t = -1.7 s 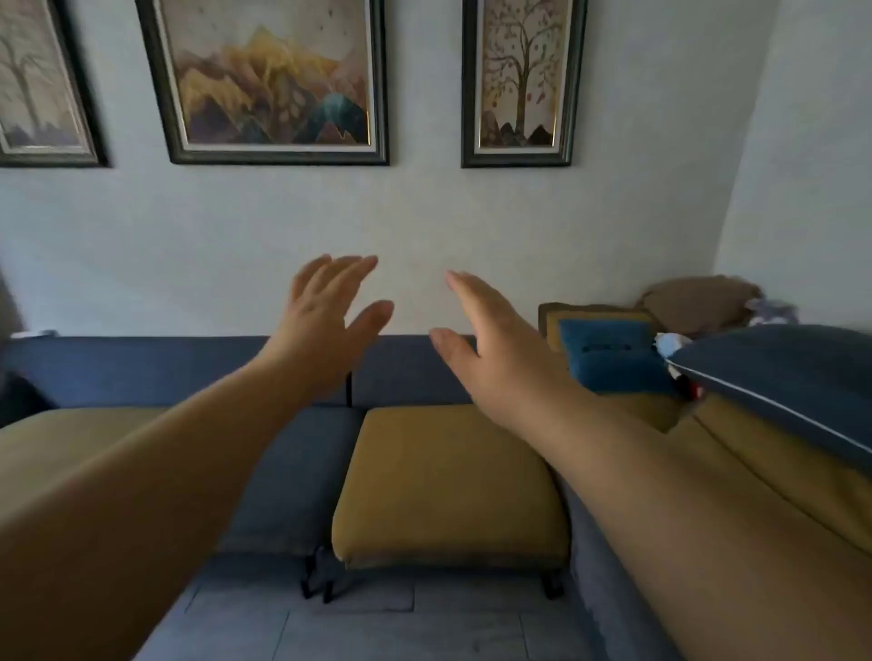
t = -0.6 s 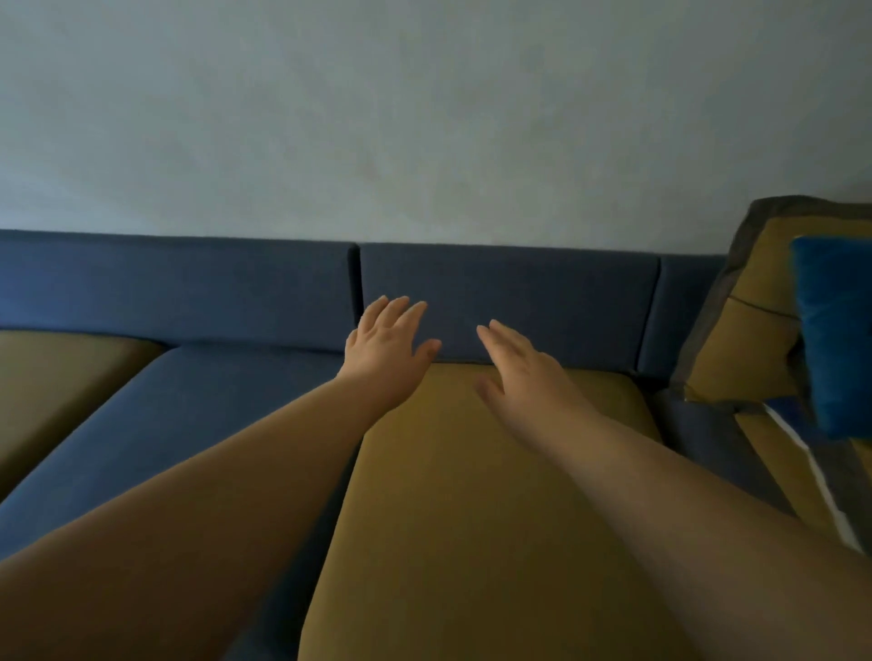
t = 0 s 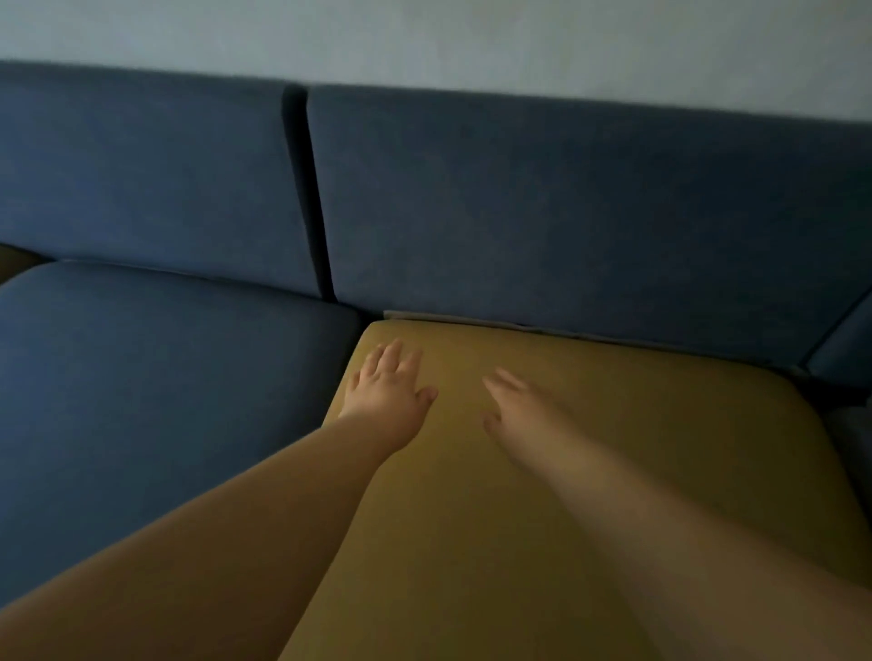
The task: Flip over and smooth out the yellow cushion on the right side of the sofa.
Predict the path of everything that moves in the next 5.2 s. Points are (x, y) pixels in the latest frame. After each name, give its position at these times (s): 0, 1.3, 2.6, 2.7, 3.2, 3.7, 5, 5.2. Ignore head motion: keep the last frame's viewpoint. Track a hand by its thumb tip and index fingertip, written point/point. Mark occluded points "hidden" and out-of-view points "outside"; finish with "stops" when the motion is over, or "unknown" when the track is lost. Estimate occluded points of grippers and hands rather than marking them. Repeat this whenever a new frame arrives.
left hand: (430, 379)/(414, 335) (662, 381)/(646, 338) (709, 467)/(699, 418) (676, 470)/(657, 426) (582, 451)/(570, 405) (494, 431)/(487, 387) (391, 482)/(380, 434) (408, 520)/(400, 470)
right hand: (480, 405)/(483, 362) (707, 381)/(741, 342) (729, 475)/(759, 432) (699, 484)/(714, 444) (611, 463)/(633, 416) (508, 439)/(526, 393) (422, 473)/(447, 421) (435, 526)/(457, 475)

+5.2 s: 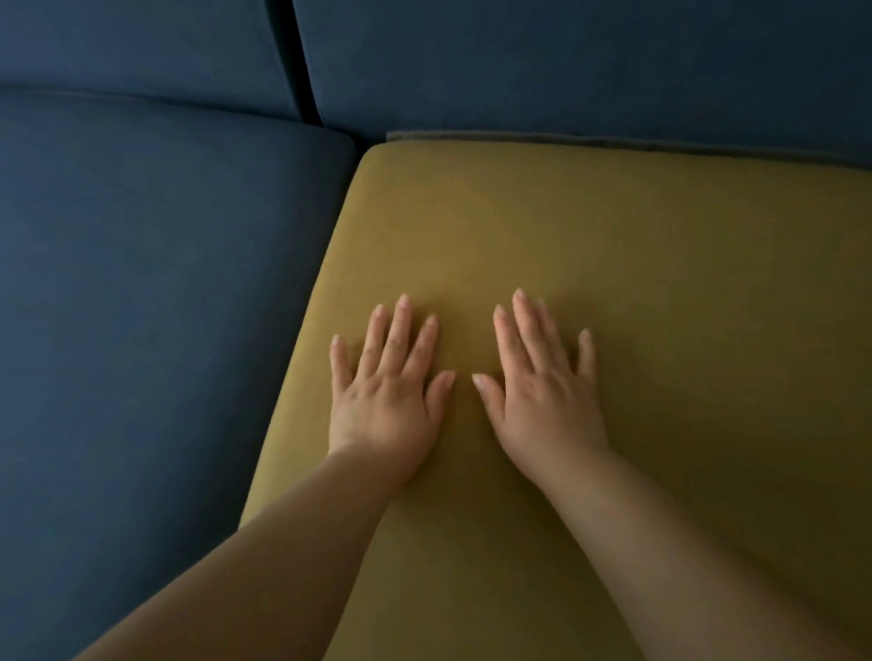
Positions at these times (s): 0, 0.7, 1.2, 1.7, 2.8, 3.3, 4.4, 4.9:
left hand: (446, 363)/(428, 306) (655, 403)/(637, 330) (864, 428)/(832, 354) outside (797, 572)/(763, 474) (553, 527)/(522, 439) outside/(353, 585) outside/(499, 636)
right hand: (482, 372)/(505, 313) (686, 391)/(723, 322) outside outside (870, 571)/outside (595, 531)/(623, 446) outside/(424, 592) outside/(578, 652)

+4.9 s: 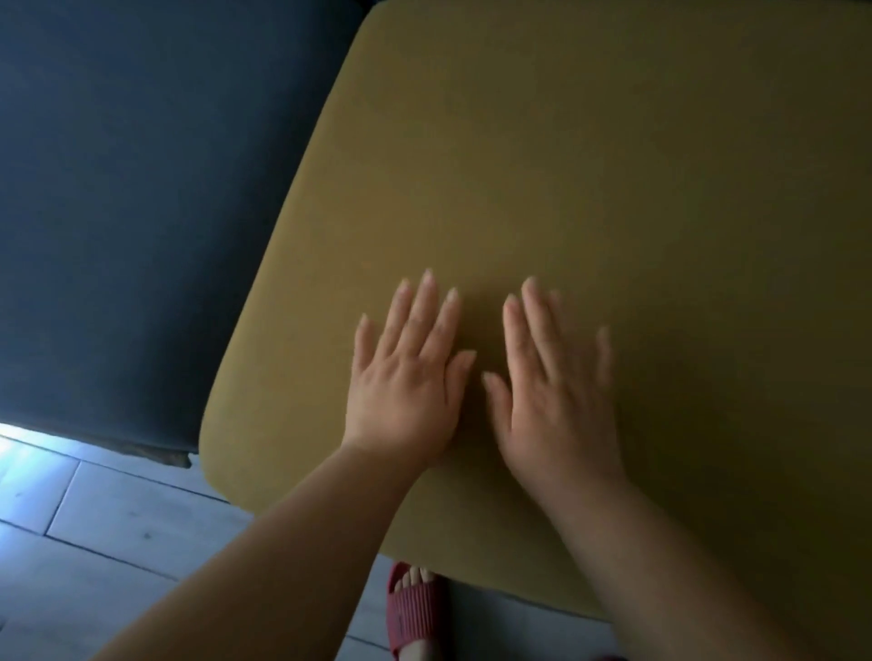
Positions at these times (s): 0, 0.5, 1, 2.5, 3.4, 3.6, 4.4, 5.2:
left hand: (464, 346)/(451, 285) (656, 390)/(635, 316) (801, 442)/(779, 373) (683, 463)/(669, 381) (350, 416)/(337, 355) (352, 415)/(338, 356) (569, 493)/(561, 407) (542, 583)/(537, 561)
right hand: (489, 372)/(513, 307) (683, 400)/(719, 335) (821, 452)/(841, 400) (692, 481)/(718, 412) (380, 458)/(403, 391) (384, 453)/(405, 391) (590, 495)/(632, 424) (587, 604)/(628, 587)

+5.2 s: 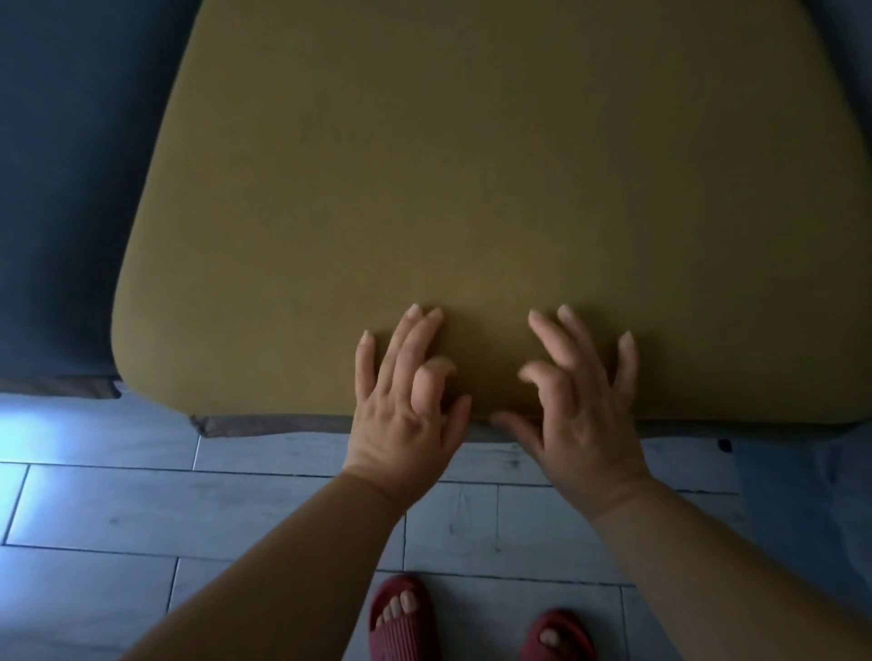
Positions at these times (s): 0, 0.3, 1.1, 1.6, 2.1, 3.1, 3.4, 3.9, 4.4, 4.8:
yellow seat cushion with cream underside: (490, 129) (490, 129) (490, 129) (504, 116) outside outside hidden hidden hidden outside
left hand: (457, 394)/(444, 368) (458, 452)/(437, 405) (435, 436)/(438, 405) (411, 404)/(454, 386) unknown
right hand: (502, 405)/(528, 372) (524, 440)/(525, 415) (536, 414)/(524, 422) (580, 426)/(575, 443) unknown

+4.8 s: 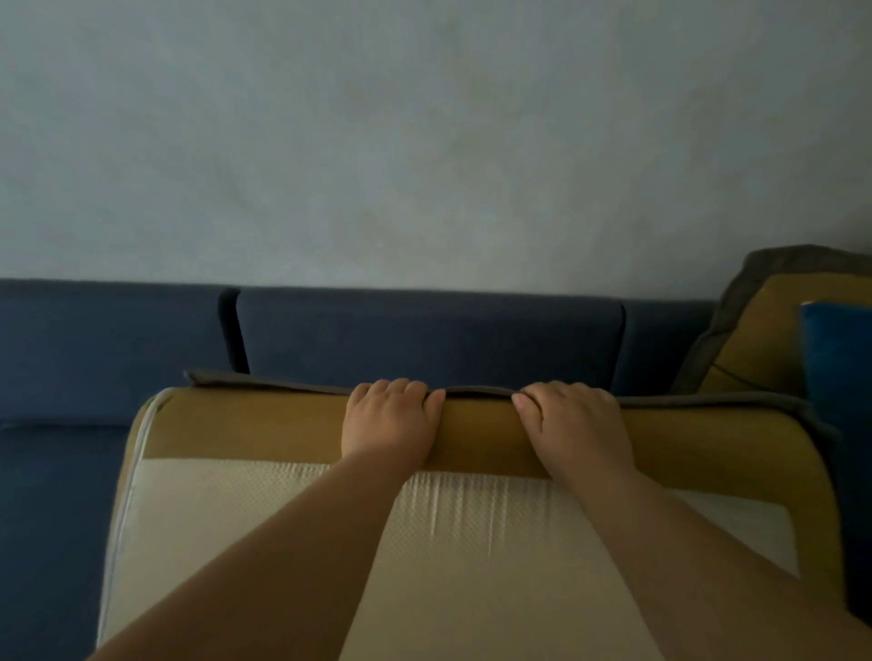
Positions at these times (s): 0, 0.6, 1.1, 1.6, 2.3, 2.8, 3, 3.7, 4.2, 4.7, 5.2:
yellow seat cushion with cream underside: (470, 593) (451, 553) (448, 565) stops
left hand: (440, 383)/(431, 397) (412, 435)/(404, 408) (383, 459)/(373, 431) (378, 469)/(367, 443) (354, 468)/(351, 440) (398, 467)/(395, 438) (414, 476)/(412, 448) (491, 475)/(487, 443) (559, 514)/(556, 480) (552, 515)/(550, 483) (494, 543)/(481, 508)
right hand: (520, 389)/(520, 398) (448, 437)/(454, 417) (390, 455)/(403, 427) (382, 464)/(393, 438) (376, 464)/(386, 435) (417, 461)/(428, 432) (432, 471)/(441, 447) (520, 471)/(537, 444) (569, 512)/(583, 486) (571, 513)/(591, 485) (511, 554)/(525, 520)

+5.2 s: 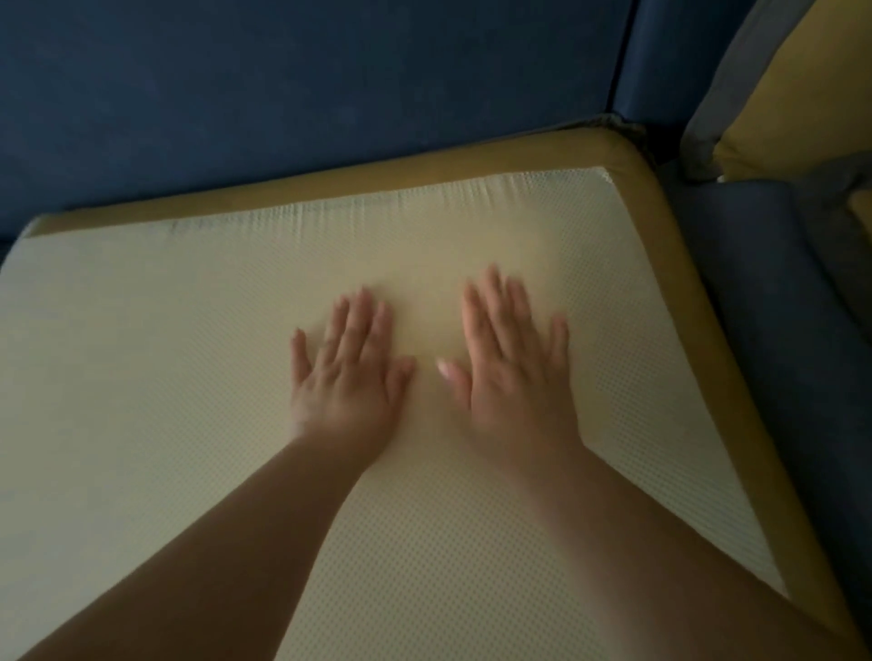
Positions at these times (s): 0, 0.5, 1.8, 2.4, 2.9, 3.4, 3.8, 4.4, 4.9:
left hand: (410, 344)/(382, 285) (272, 347)/(251, 296) (31, 484)/(13, 428) outside/(53, 565) (248, 603)/(226, 513) (444, 611)/(428, 504) (629, 625)/(604, 528) outside/(630, 560) outside
right hand: (447, 356)/(474, 289) (316, 388)/(350, 331) (70, 493)/(112, 417) (160, 611)/(198, 512) (288, 601)/(314, 501) (490, 588)/(521, 491) (636, 611)/(653, 525) (680, 653)/(708, 545) outside

